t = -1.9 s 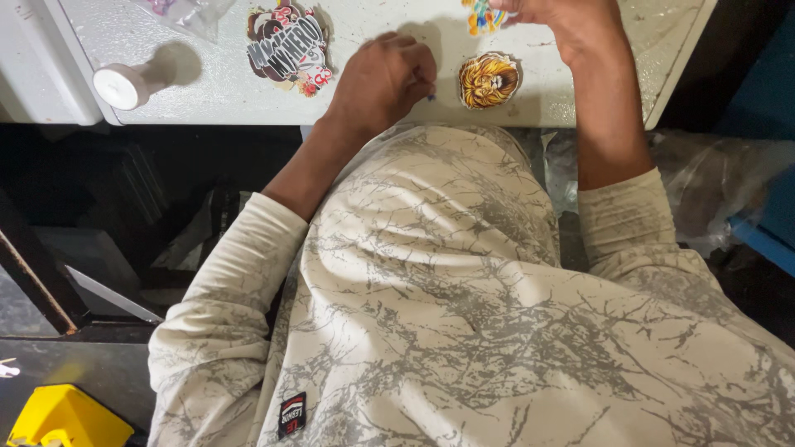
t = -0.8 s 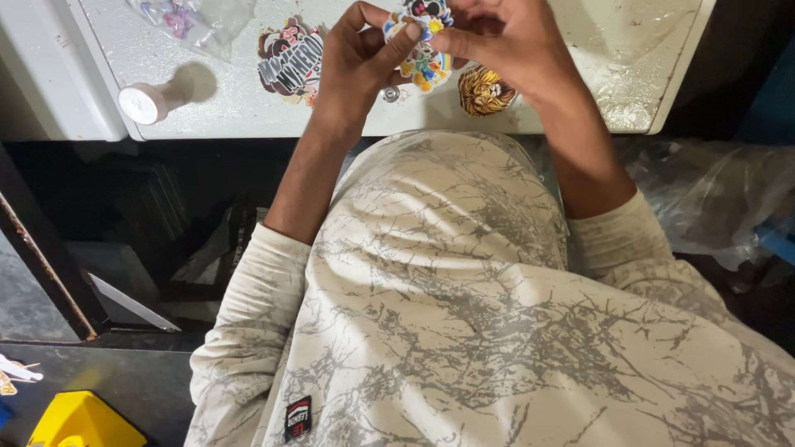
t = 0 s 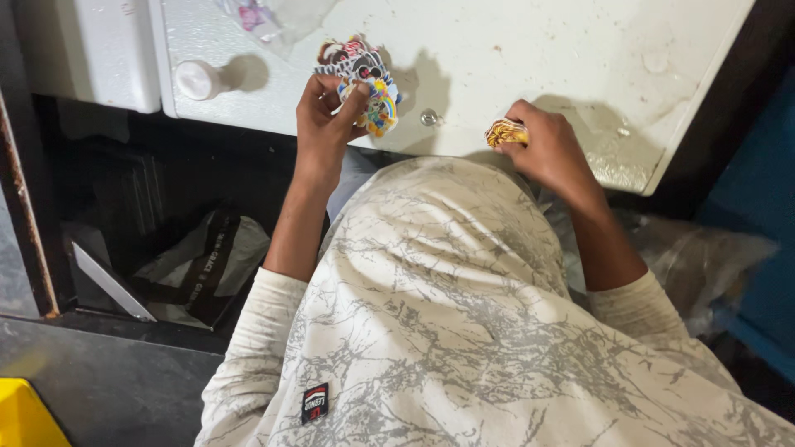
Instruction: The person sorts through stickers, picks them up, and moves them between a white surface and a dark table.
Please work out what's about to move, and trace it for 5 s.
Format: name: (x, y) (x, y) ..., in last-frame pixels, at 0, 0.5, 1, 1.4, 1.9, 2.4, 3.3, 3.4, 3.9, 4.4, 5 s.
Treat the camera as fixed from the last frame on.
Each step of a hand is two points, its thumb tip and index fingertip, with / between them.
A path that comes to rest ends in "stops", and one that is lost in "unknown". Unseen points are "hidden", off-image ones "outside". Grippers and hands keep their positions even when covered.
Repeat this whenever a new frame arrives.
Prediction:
colorful cartoon sticker stack: (371, 102) (330, 120) (267, 166) (256, 182) (128, 283) (122, 302) (92, 218) (96, 205) (175, 226) (189, 231) (191, 230)
lion sticker stack: (507, 134) (388, 78) (354, 72) (243, 162) (45, 121) outside hidden hidden hidden hidden hidden
black-and-white "My Hero" sticker stack: (350, 62) (350, 62) (350, 62) (350, 62) (350, 62) (350, 62) (343, 82) (337, 87) (351, 77) (347, 78) (346, 72)
left hand: (363, 88)/(347, 87) (310, 111)/(297, 115) (238, 167)/(232, 171) (220, 193)/(218, 195) (84, 318)/(94, 314) (79, 334)/(89, 334) (39, 238)/(44, 245) (43, 228)/(45, 234) (126, 246)/(132, 248) (144, 256)/(152, 256) (149, 258)/(155, 257)
right hand: (497, 150)/(509, 126) (390, 75)/(380, 58) (347, 72)/(347, 46) (242, 165)/(235, 142) (43, 119)/(30, 95) outside (326, 121)/(310, 47) (327, 126)/(303, 60) (340, 112)/(334, 46) (337, 107)/(337, 58) (328, 102)/(329, 41)

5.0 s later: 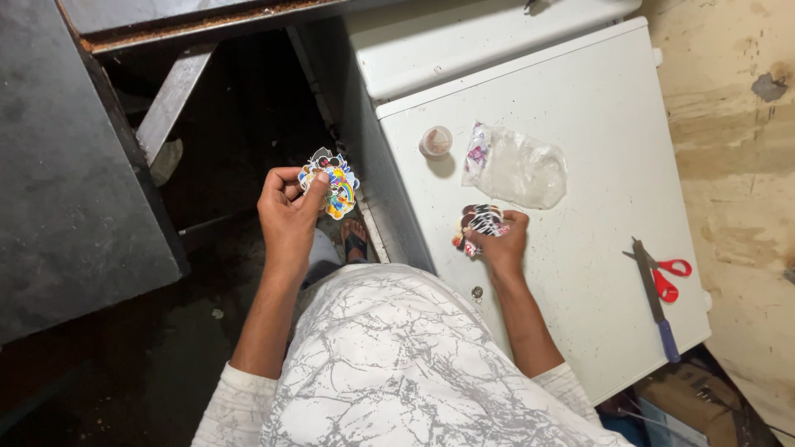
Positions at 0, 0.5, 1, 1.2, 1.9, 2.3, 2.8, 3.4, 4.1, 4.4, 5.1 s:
colorful cartoon sticker stack: (329, 183) (326, 186) (315, 178) (211, 142) (27, 111) stops
black-and-white "My Hero" sticker stack: (481, 228) (533, 222) (483, 201) (417, 162) outside outside stops
clear plastic bag: (514, 166) (514, 166) (514, 166) (514, 166) (514, 166) (514, 166) (514, 166) (527, 158) (536, 171) stops
small plastic toothpick container: (436, 142) (436, 142) (436, 142) (436, 142) (436, 142) (436, 142) (436, 142) (436, 142) (442, 144) (415, 130) (382, 159)
left hand: (320, 175)/(310, 174) (317, 176)/(307, 176) (298, 170)/(288, 168) (185, 140)/(171, 136) outside outside outside (463, 165)/(466, 115) (469, 162)/(468, 129) (451, 147)/(444, 118) (417, 177)/(411, 149)
right hand: (467, 231)/(503, 215) (524, 222)/(537, 208) (472, 202)/(483, 182) (408, 166)/(417, 137) outside outside (543, 46)/(551, 47) (530, 177)/(579, 167) (480, 251)/(493, 223) (494, 244)/(516, 222) (478, 299)/(504, 277)

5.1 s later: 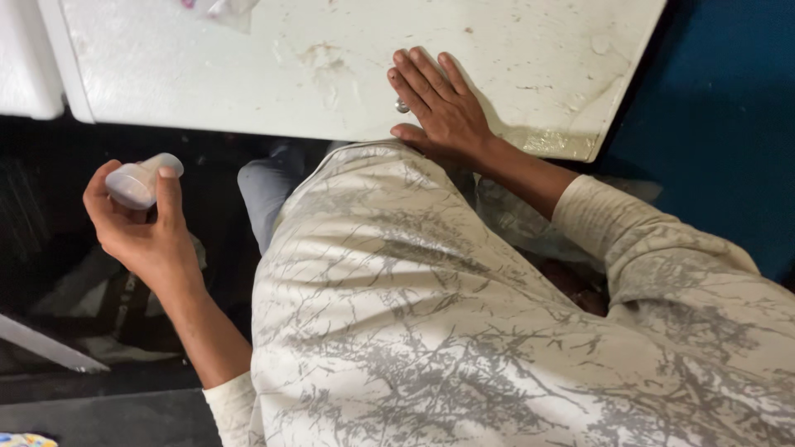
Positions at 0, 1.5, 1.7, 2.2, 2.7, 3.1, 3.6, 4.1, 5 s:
clear plastic bag: (221, 10) (221, 10) (221, 10) outside outside outside outside hidden hidden
small plastic toothpick container: (142, 181) (5, 362) outside outside outside outside (111, 440) outside hidden
left hand: (166, 173)/(115, 165) (4, 351)/outside (34, 444)/outside outside outside outside outside outside (172, 260)/(157, 257)
right hand: (395, 133)/(392, 75) (305, 76)/outside (300, 5)/outside outside outside outside outside outside outside

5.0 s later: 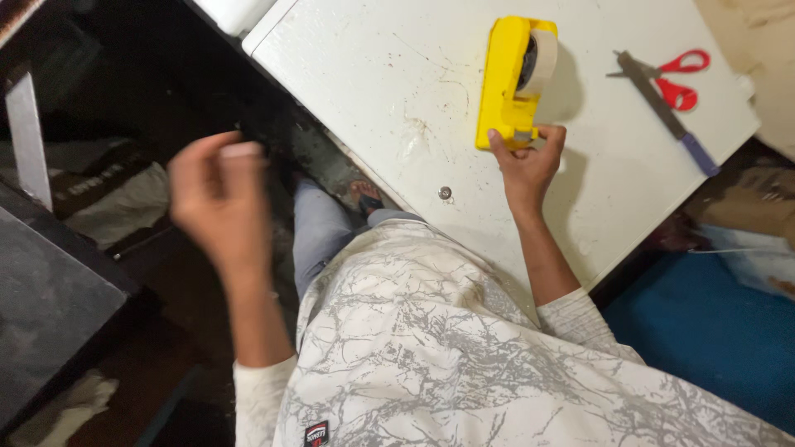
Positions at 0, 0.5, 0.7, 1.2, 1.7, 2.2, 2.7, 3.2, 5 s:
yellow tape dispenser: (517, 82) (516, 78) (514, 80) (515, 83) (518, 85) (517, 86) (532, 104) (533, 124) (525, 126)
strip of clear tape: hidden hidden hidden (526, 168) (514, 185) (503, 183) (487, 188) (481, 197) (372, 167)
left hand: (239, 162)/(231, 153) (514, 158)/(506, 121) (511, 144)/(507, 118) (510, 144)/(508, 119) (510, 145)/(507, 117) (508, 152)/(495, 152) (494, 164)/(488, 162) (476, 165)/(471, 160) (348, 151)/(338, 149)
right hand: (497, 132)/(535, 129) (540, 112)/(527, 122) (529, 116)/(525, 124) (532, 192)/(531, 198) (519, 220)/(516, 225) (499, 214)/(496, 218) (482, 211)/(484, 217) (480, 218)/(484, 223) (392, 185)/(392, 186)

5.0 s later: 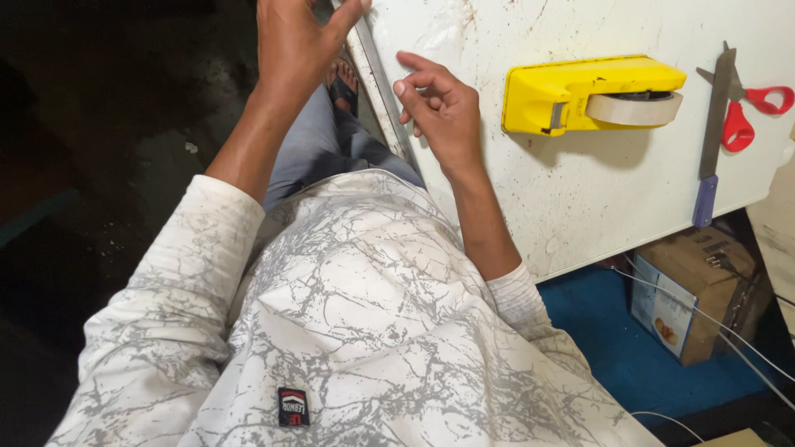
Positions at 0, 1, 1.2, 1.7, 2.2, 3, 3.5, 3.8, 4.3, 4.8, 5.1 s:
strip of clear tape: (384, 47) (399, 47) (397, 44) (404, 43) (422, 34) (418, 37) (423, 39) (425, 34) (450, 58) hidden hidden
left hand: (359, 3)/outside (380, 9)/(371, 3) (375, 8)/outside (381, 6)/outside outside outside (427, 20)/outside unknown
right hand: (400, 89)/(397, 89) (411, 87)/(413, 96) (409, 84)/(414, 96) (416, 83)/(421, 97) (431, 72)/(439, 85) (433, 78)/(458, 91) (432, 81)/(459, 90) (435, 84)/(461, 95) (464, 75)/(477, 93) (555, 157)/(549, 149) (599, 132)/(586, 139)

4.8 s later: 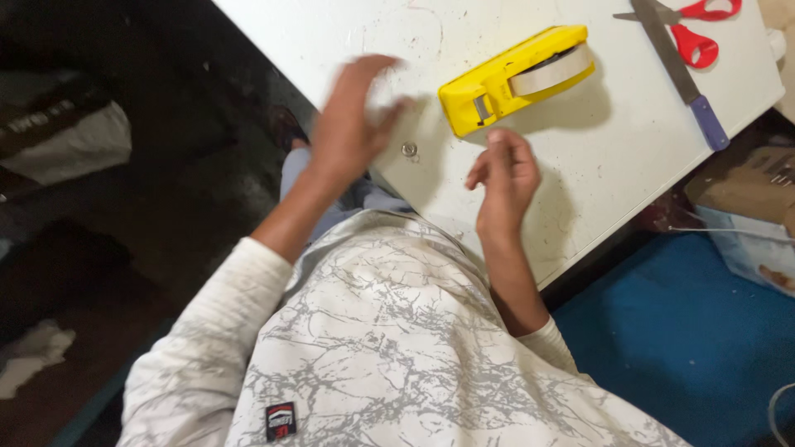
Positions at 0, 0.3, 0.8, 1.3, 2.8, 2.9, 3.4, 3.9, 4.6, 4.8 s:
yellow tape dispenser: (515, 79) (524, 79) stops
strip of clear tape: hidden hidden (489, 162) (471, 156) (361, 89) (359, 87) (355, 79) (358, 83) (379, 103) (379, 103)
left hand: (398, 109)/(381, 62) (479, 131)/(494, 91) (492, 132)/(492, 93) (491, 129)/(469, 128) (343, 70)/(334, 68) (345, 70)/(328, 62) (335, 46)/(276, 22) (376, 92)/(306, 40) (408, 136)/(341, 46) (411, 135)/(331, 49)
right hand: (485, 142)/(480, 137) (516, 106)/(510, 117) (477, 192)/(472, 198) (457, 182)/(452, 185) (385, 108)/(390, 116) (384, 107)/(389, 115) (384, 107)/(391, 115) (382, 106)/(390, 116) (422, 164)/(430, 171) (439, 152)/(444, 157)

